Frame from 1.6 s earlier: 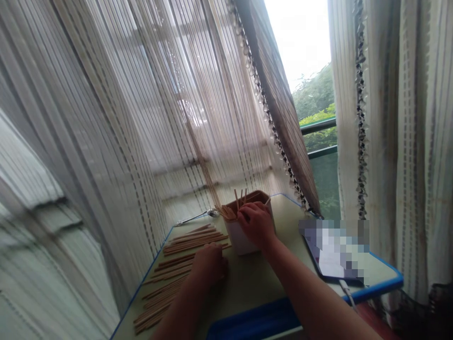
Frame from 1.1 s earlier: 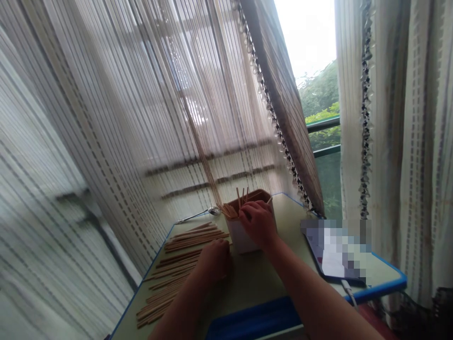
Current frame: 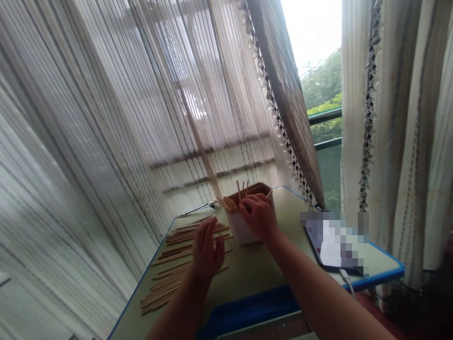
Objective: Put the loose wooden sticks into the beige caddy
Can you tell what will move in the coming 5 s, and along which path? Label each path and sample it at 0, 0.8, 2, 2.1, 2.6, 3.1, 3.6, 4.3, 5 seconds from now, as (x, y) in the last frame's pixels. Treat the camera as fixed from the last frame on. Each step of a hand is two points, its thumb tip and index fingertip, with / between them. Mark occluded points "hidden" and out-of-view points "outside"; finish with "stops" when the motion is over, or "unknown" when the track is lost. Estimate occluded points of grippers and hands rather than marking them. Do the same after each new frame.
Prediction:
thin wooden stick: (219, 224) (203, 217) (229, 210) (230, 210) (231, 209) (231, 209) (229, 209) hidden hidden
left hand: (220, 237)/(215, 220) (204, 222)/(169, 221) (223, 227)/(221, 206) (224, 227)/(222, 206) (227, 229)/(223, 208) (227, 231)/(229, 211) (224, 229)/(225, 211) (227, 245)/(232, 240) (227, 250)/(234, 245)

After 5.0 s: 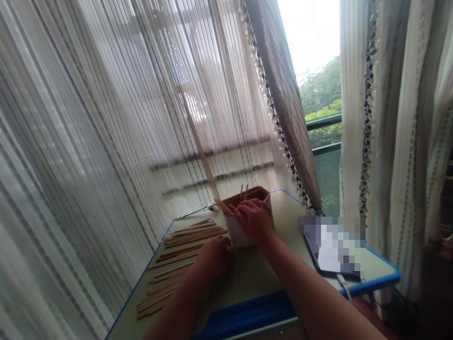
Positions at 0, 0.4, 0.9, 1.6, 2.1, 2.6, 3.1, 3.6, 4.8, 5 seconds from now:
left hand: (224, 254)/(231, 249) (221, 259)/(228, 256) (223, 253)/(227, 255) (227, 254)/(231, 253) (227, 253)/(231, 253) (226, 258)/(231, 254) (223, 253)/(227, 253) (224, 252)/(228, 251) (212, 233)/(213, 230) (211, 233)/(213, 230)

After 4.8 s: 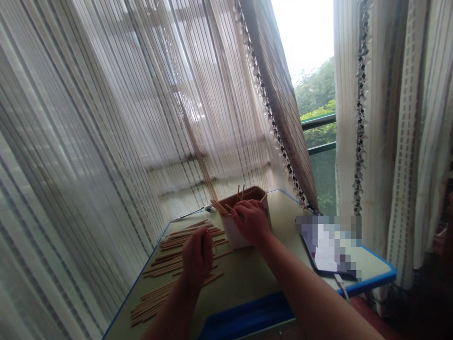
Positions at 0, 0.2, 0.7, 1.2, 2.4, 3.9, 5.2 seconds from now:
thin wooden stick: (219, 235) (219, 236) (233, 240) (223, 235) (190, 193) (222, 202) hidden
left hand: (208, 235)/(209, 232) (207, 235)/(209, 232) (228, 245)/(230, 243) (212, 243)/(212, 238) (149, 183)/(158, 181) (211, 190)/(213, 190) (202, 231)/(204, 222)

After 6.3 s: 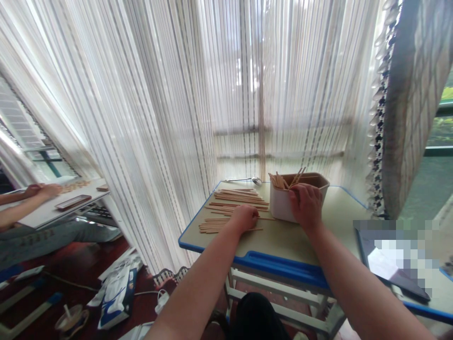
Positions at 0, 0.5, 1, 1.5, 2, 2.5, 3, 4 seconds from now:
thin wooden stick: (263, 219) (264, 219) (265, 210) (267, 199) (261, 191) (263, 191) (258, 188) (278, 179)
left hand: (255, 216)/(258, 216) (257, 217)/(260, 217) (260, 214)/(262, 213) (260, 201)/(264, 197) (245, 194)/(245, 193) (248, 194)/(246, 190) (236, 187)/(232, 185) (271, 167)/(272, 167)

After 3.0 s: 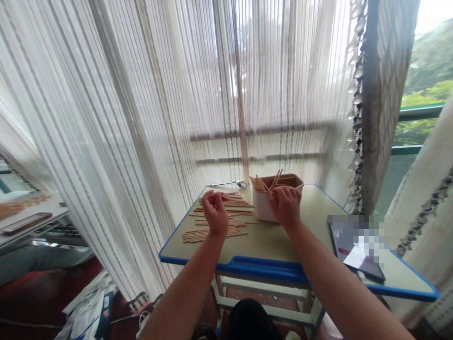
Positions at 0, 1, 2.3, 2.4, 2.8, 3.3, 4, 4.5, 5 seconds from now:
thin wooden stick: (239, 194) (258, 182) hidden hidden hidden hidden hidden hidden hidden
thin wooden stick: hidden hidden hidden hidden hidden (241, 223) (240, 200) (222, 156) (249, 168)
left hand: (217, 194)/(213, 192) (252, 171)/(253, 171) (238, 226)/(234, 223) (238, 225)/(234, 223) (237, 225)/(234, 224) (235, 224)/(235, 222) (233, 209)/(237, 202) (213, 150)/(211, 145) (243, 155)/(239, 148)

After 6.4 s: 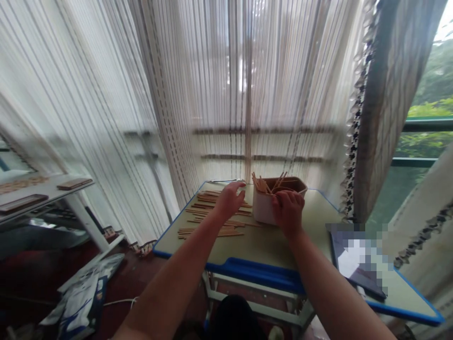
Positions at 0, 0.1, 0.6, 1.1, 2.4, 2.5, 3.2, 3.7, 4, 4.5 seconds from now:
thin wooden stick: hidden hidden (237, 227) (237, 225) (248, 166) (252, 174) (262, 183) hidden hidden hidden
left hand: (244, 191)/(247, 185) (240, 204)/(242, 201) (231, 226)/(229, 224) (231, 223)/(233, 224) (235, 153)/(234, 152) (241, 159)/(240, 157) (254, 178)/(259, 171) (238, 219)/(242, 215) (245, 229)/(247, 226) (243, 226)/(249, 221)

